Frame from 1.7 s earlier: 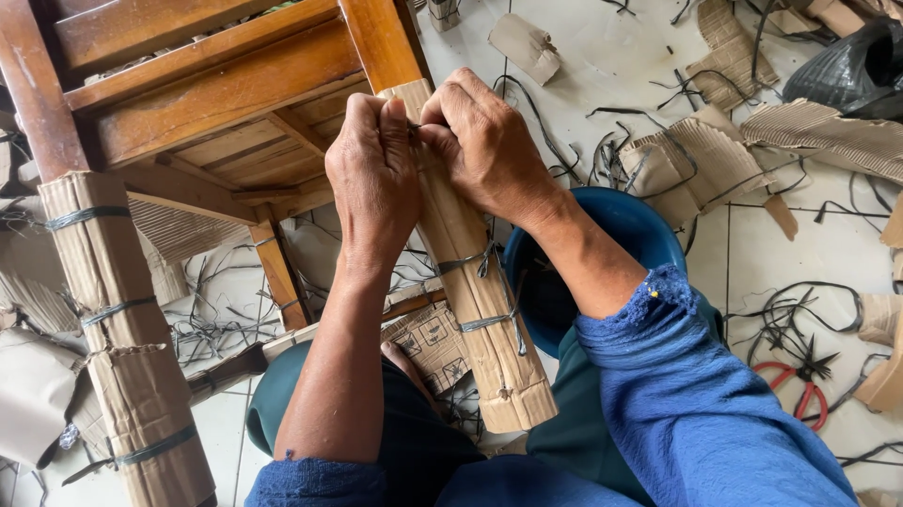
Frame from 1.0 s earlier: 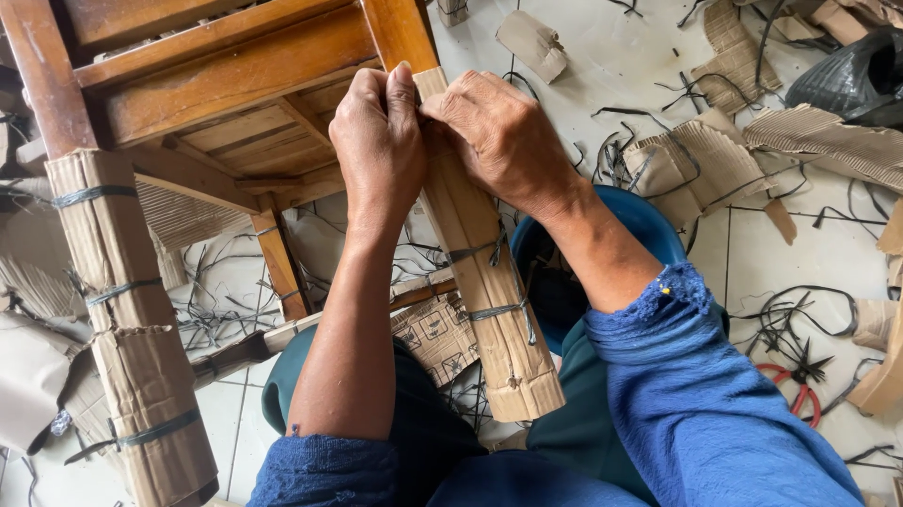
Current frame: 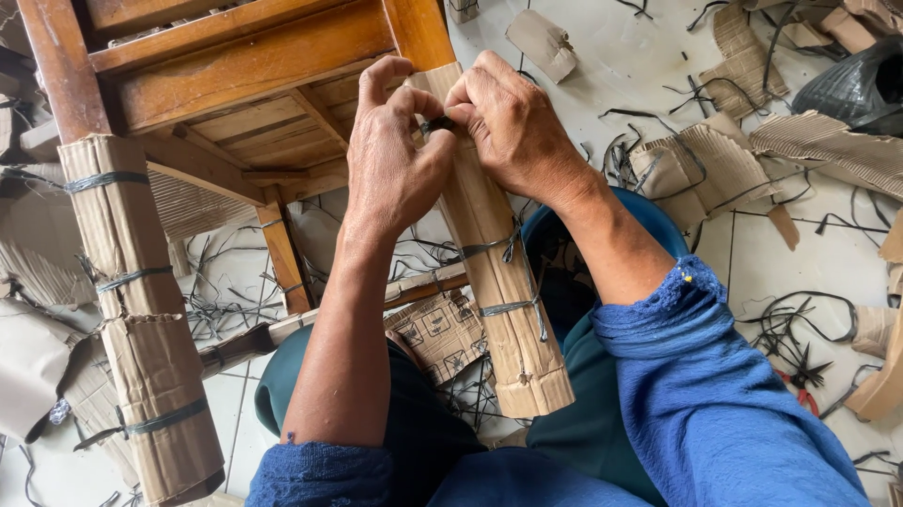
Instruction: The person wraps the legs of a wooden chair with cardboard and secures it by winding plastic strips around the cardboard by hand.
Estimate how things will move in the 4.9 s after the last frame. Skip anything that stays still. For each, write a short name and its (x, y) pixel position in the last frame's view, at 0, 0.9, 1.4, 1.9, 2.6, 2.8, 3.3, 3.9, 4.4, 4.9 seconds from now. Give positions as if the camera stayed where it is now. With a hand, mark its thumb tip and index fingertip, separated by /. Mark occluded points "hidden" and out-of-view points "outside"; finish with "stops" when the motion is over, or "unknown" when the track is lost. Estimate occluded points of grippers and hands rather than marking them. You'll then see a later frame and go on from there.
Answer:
dark plastic tying strip: (437, 124) (447, 125) (448, 122) (450, 128) (455, 118) (463, 119) (460, 119) (459, 115) (462, 114) (455, 123)
left hand: (440, 137)/(443, 128) (453, 144)/(438, 136) (448, 132)/(441, 142) (440, 141)/(436, 144) (453, 121)/(435, 137) (448, 121)/(434, 138) (424, 123)/(421, 146) (426, 118)/(421, 149) (443, 110)/(443, 119) (445, 133)/(438, 135)
right hand: (452, 100)/(459, 113) (448, 100)/(461, 127) (450, 99)/(458, 122) (450, 99)/(458, 115) (458, 106)/(488, 112) (475, 99)/(505, 128) (495, 94)/(499, 130) (490, 73)/(496, 112) (484, 80)/(455, 104) (474, 113)/(471, 125)

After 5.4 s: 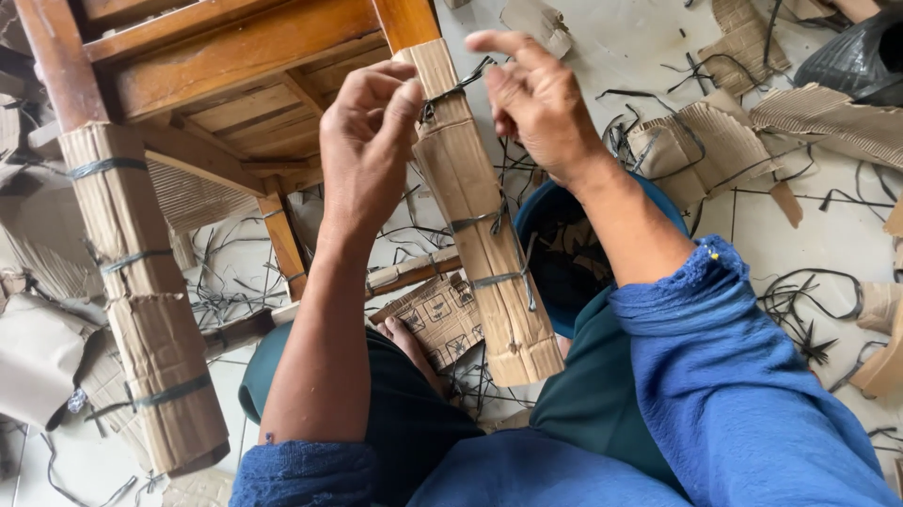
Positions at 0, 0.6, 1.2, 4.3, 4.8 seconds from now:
wooden chair with cardboard-wrapped legs: (265, 132) (265, 132) (316, 180) (352, 228) (328, 189)
blue plastic basin: (598, 251) (598, 251) (605, 250) hidden (632, 302)
left hand: (412, 92)/(412, 106) (242, 203)/(228, 194) (163, 345)/(88, 349) (171, 315)/(148, 310) (181, 334)/(148, 342)
right hand: (484, 75)/(470, 50) (552, 143)/(539, 109) (544, 320)/(553, 303) (475, 133)/(441, 177) (484, 173)/(429, 191)

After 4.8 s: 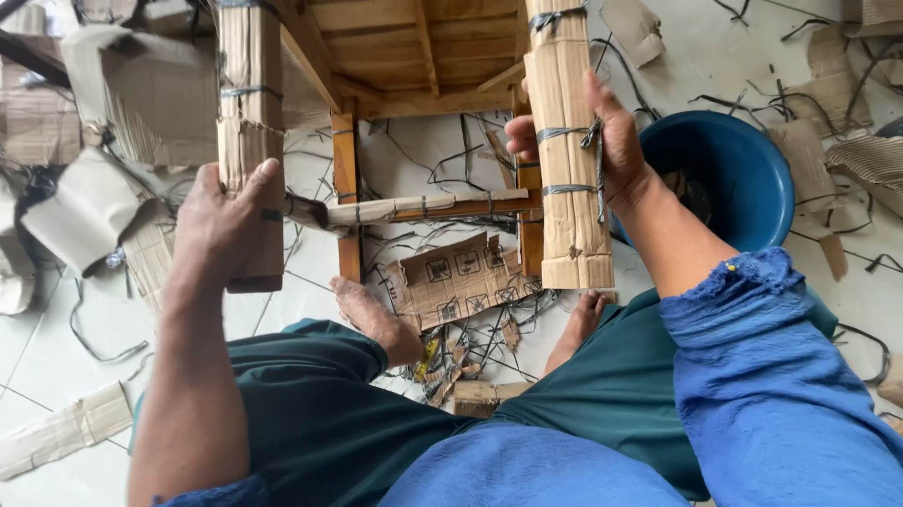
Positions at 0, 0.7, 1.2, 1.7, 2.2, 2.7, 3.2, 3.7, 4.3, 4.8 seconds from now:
wooden chair with cardboard-wrapped legs: (416, 99) (421, 117) (444, 126) (443, 132) (454, 114) (481, 110) (483, 120) (443, 149) (438, 149) (422, 151)
dark plastic tying strip: (553, 18) (560, 45) (595, 80) (595, 79) outside outside (324, 2) (244, 13) (244, 13) (154, 12)
left hand: (271, 162)/(231, 174) (282, 193)/(233, 192) (301, 196)/(248, 188) (293, 194)/(248, 211) (281, 193)/(260, 212) (249, 199)/(243, 205) (214, 195)/(205, 203) outside/(98, 233) (185, 381)/(108, 333) (124, 367)/(104, 332)
right hand: (591, 77)/(525, 98) (563, 124)/(533, 142) (594, 161)/(548, 148) (627, 168)/(570, 175) (639, 109)/(584, 82) (452, 197)/(434, 183) (227, 268)/(272, 198) (155, 284)/(251, 199) (442, 209)/(425, 192) (667, 204)/(592, 217)

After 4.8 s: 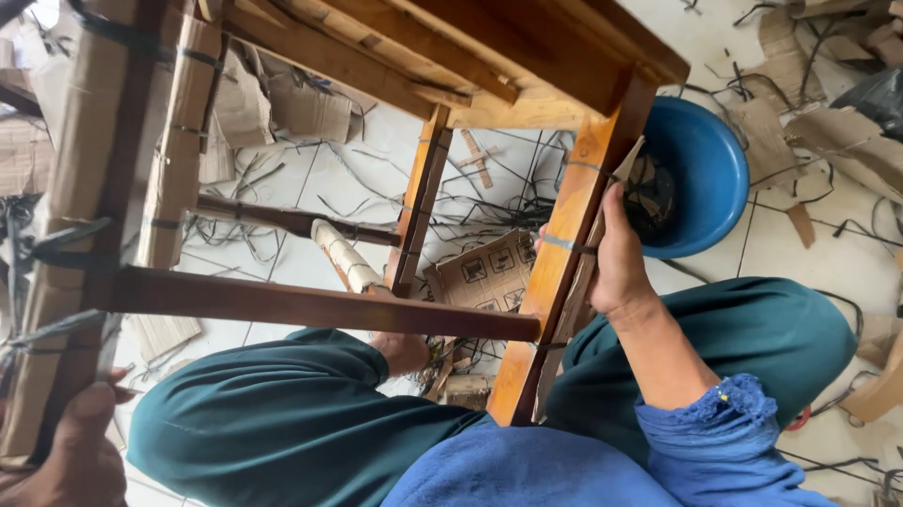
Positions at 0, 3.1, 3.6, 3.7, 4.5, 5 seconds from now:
wooden chair with cardboard-wrapped legs: (388, 148) (519, 201) (528, 213) (530, 215) (548, 239) (508, 219)
left hand: (110, 372)/(89, 341) (342, 484)/(336, 471) (369, 327)/(326, 285) (363, 290)/(333, 256) (412, 293)/(406, 272) (403, 270)/(396, 253)
right hand: (626, 183)/(560, 203) (618, 212)/(612, 199) unknown

